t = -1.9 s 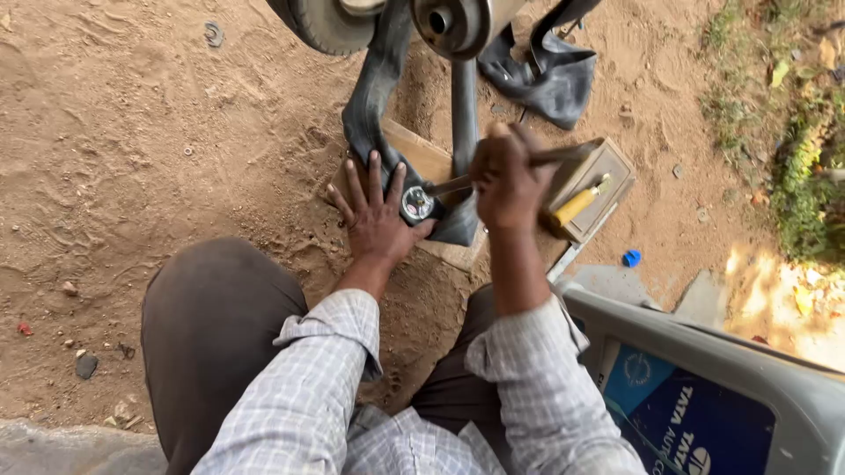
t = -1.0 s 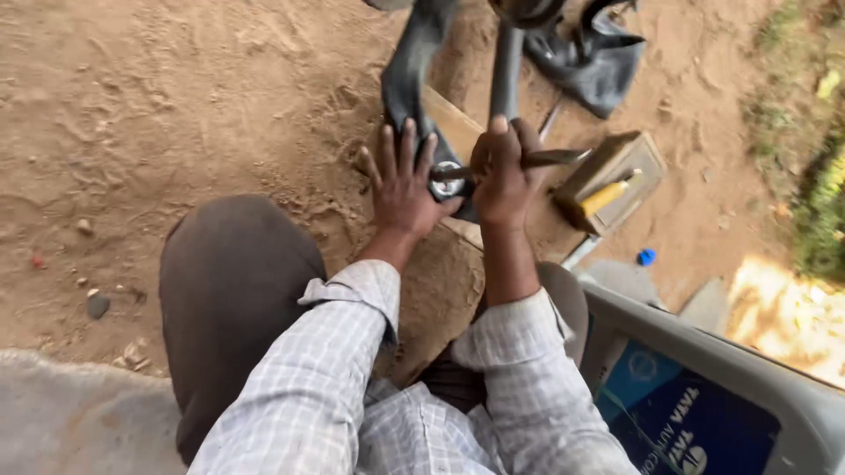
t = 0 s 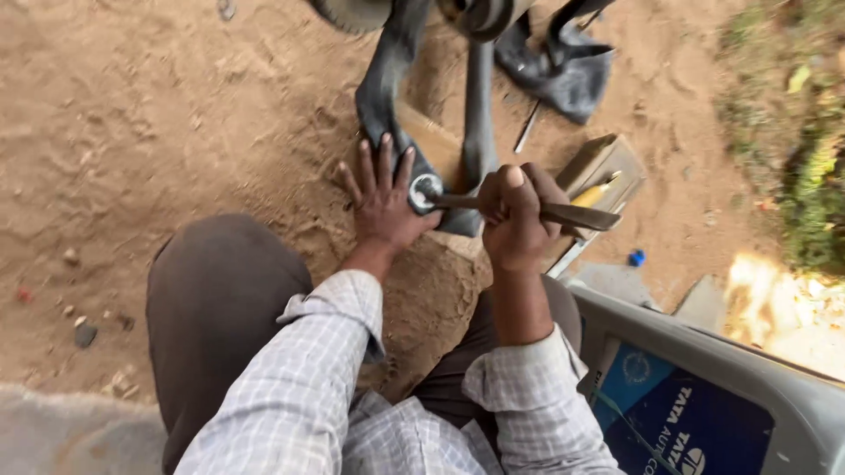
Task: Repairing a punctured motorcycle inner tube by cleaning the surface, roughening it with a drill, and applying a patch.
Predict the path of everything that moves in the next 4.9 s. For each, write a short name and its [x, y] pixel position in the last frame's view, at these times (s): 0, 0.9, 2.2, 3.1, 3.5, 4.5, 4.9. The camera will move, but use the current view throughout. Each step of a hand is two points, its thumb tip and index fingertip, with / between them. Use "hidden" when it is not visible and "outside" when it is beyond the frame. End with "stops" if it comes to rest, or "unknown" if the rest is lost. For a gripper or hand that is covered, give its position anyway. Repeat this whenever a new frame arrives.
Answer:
long steel tyre lever: [518, 208] [515, 182] [515, 234] [502, 270] [505, 262] [530, 216] [521, 212]
left hand: [441, 218]/[408, 147] [440, 217]/[410, 145] [445, 220]/[414, 151] [446, 222]/[416, 150] [446, 216]/[417, 150] [527, 200]/[501, 208] [523, 194]/[501, 203]
right hand: [506, 168]/[499, 198] [531, 127]/[523, 155] [532, 280]/[543, 282] [540, 326]/[532, 292] [550, 313]/[538, 281] [558, 231]/[559, 216] [556, 228]/[552, 216]

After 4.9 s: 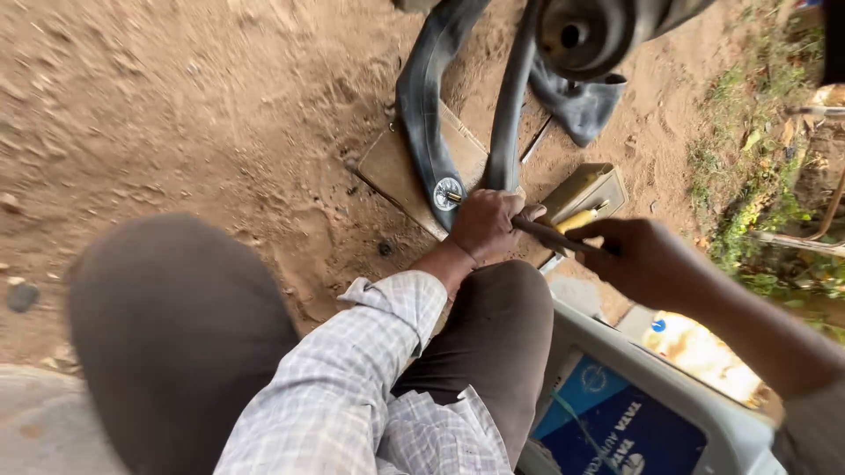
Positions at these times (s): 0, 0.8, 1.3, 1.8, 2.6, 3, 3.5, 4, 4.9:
black inner tube with valve stem: [436, 169] [436, 169] [436, 169] [436, 169] [436, 169] [436, 169] [441, 160] [440, 161] [442, 112]
long steel tyre lever: [539, 230] [557, 202] [559, 186] [601, 185] [652, 176] [596, 189] [537, 194] [531, 192] [548, 181]
left hand: [539, 211]/[514, 215] [483, 211]/[484, 194] [483, 202]/[480, 183] [699, 182]/[688, 101] [741, 187]/[695, 183] [626, 171]/[604, 141] [451, 219]/[459, 182] [442, 202]/[451, 188] [718, 130]/[662, 75]
right hand: [579, 255]/[573, 241] [704, 188]/[646, 204] [697, 158]/[642, 177] [695, 160]/[620, 173] [670, 173]/[628, 136] [665, 150]/[607, 153] [685, 172]/[626, 186] [685, 171]/[630, 173] [633, 141]/[565, 134]

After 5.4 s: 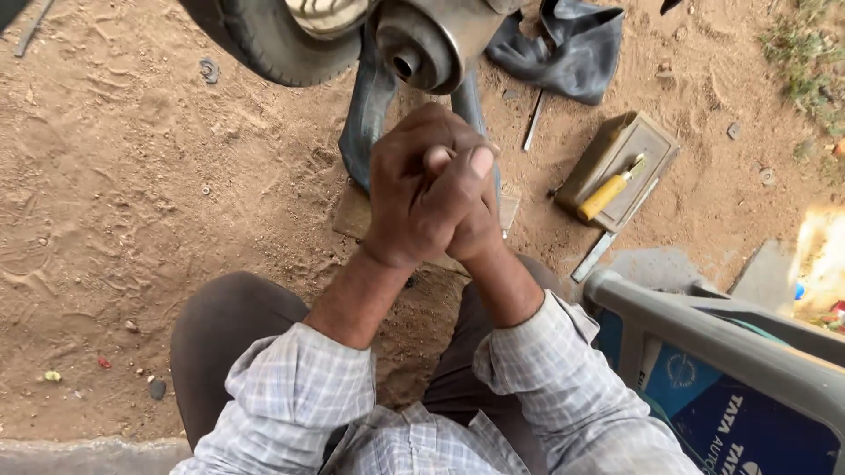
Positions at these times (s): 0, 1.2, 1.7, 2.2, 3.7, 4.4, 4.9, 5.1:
black inner tube with valve stem: [359, 158] [359, 158] [359, 158] [359, 158] [398, 189] [402, 183] [370, 196] [370, 196]
long steel tyre lever: hidden [377, 187] [382, 191] [406, 194] [446, 267] [433, 264] [462, 264] [452, 240]
left hand: [476, 152]/[482, 159] [412, 214]/[411, 199] [414, 217]/[413, 203] [321, 171]/[337, 153] [415, 232]/[412, 197] [438, 228]/[413, 192] [445, 192]/[451, 156] [516, 287]/[503, 195]
right hand: [442, 158]/[415, 138] [324, 222]/[321, 200] [336, 214]/[338, 205] [371, 197]/[379, 215] [506, 237]/[483, 251] [495, 260]/[482, 266] [526, 259]/[486, 265] [518, 244]/[480, 236]

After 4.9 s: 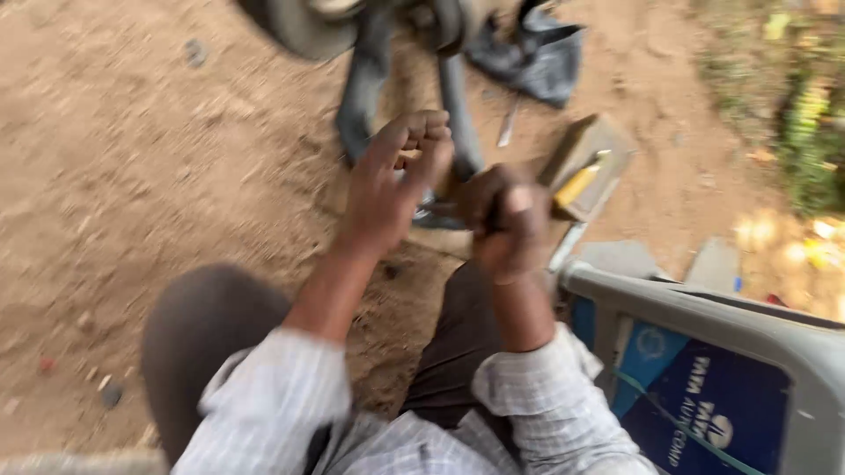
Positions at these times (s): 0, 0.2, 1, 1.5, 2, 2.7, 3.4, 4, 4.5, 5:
black inner tube with valve stem: [359, 142] [359, 142] [359, 142] [387, 177] [389, 174] stops
long steel tyre lever: [465, 211] [455, 188] [467, 217] [477, 254] [485, 275] [484, 231] [472, 222] [483, 233] [485, 216] [482, 211]
left hand: [446, 144]/[443, 118] [528, 206]/[507, 130] [506, 200]/[509, 177] [406, 214]/[397, 184] [420, 217]/[403, 188] [423, 211]/[407, 192] [419, 205]/[403, 185] [419, 209]/[399, 185] [423, 210]/[402, 188] [430, 214]/[406, 189]
right hand: [527, 193]/[484, 215] [510, 196]/[472, 196] [539, 206]/[503, 221] [532, 255]/[513, 252] [516, 323]/[521, 293] [525, 256]/[517, 236] [513, 240]/[507, 224] [531, 267]/[516, 242] [532, 240]/[514, 220] [530, 233]/[512, 216]

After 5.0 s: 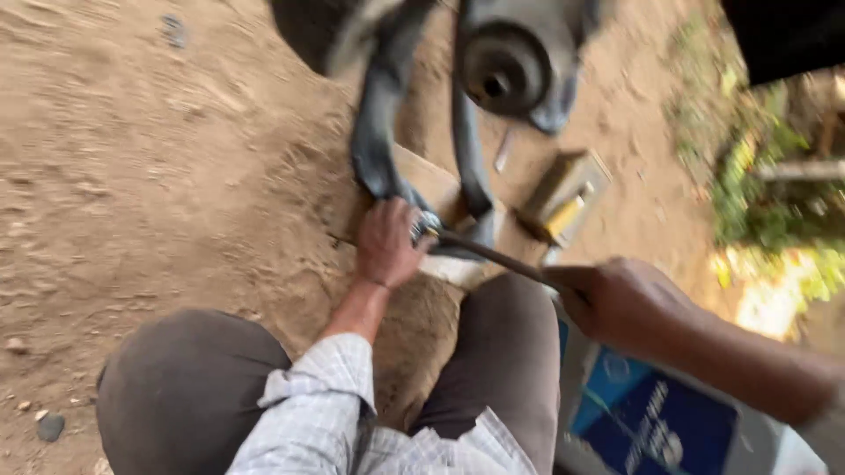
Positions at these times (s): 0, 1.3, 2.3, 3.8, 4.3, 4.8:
black inner tube with valve stem: [404, 195] [397, 191] [415, 115] outside [442, 103] [638, 258]
long steel tyre lever: [508, 263] [525, 221] [592, 286] hidden [502, 200] [470, 297]
flat wooden board: [426, 198] [426, 198] [515, 346] hidden hidden hidden
left hand: [438, 245]/[417, 216] [416, 209]/[409, 217] [423, 120]/[421, 139] outside [429, 32]/[432, 50] [697, 271]/[661, 226]
right hand: [557, 295]/[536, 271] [500, 236]/[493, 236] [569, 313]/[568, 291] unknown

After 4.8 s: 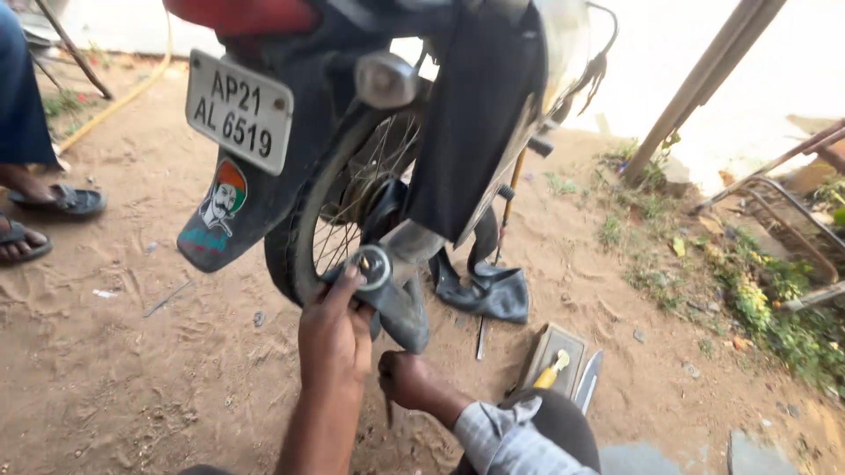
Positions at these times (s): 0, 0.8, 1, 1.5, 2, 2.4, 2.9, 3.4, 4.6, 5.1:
black inner tube with valve stem: [376, 288] [397, 312] [376, 309] [372, 297] [365, 300] [371, 303] [371, 297] stops
long steel tyre lever: [388, 402] [391, 344] [397, 355] [391, 354] hidden hidden hidden hidden hidden hidden
left hand: [353, 267]/[349, 258] [378, 297]/[377, 296] [375, 303]/[375, 302] [379, 298]/[380, 298] [375, 305]/[375, 301] [378, 308]/[382, 307] [375, 290]/[385, 294] [369, 291]/[378, 296] [374, 289]/[395, 297] [389, 282]/[396, 303]
right hand: [384, 376]/[387, 371] [381, 328]/[383, 328] [394, 327]/[387, 333] [385, 328]/[380, 321] [394, 329]/[394, 338] [389, 294]/[388, 299] [389, 293]/[385, 295] [382, 287]/[380, 286] [388, 288]/[393, 275] [384, 303]/[390, 289]

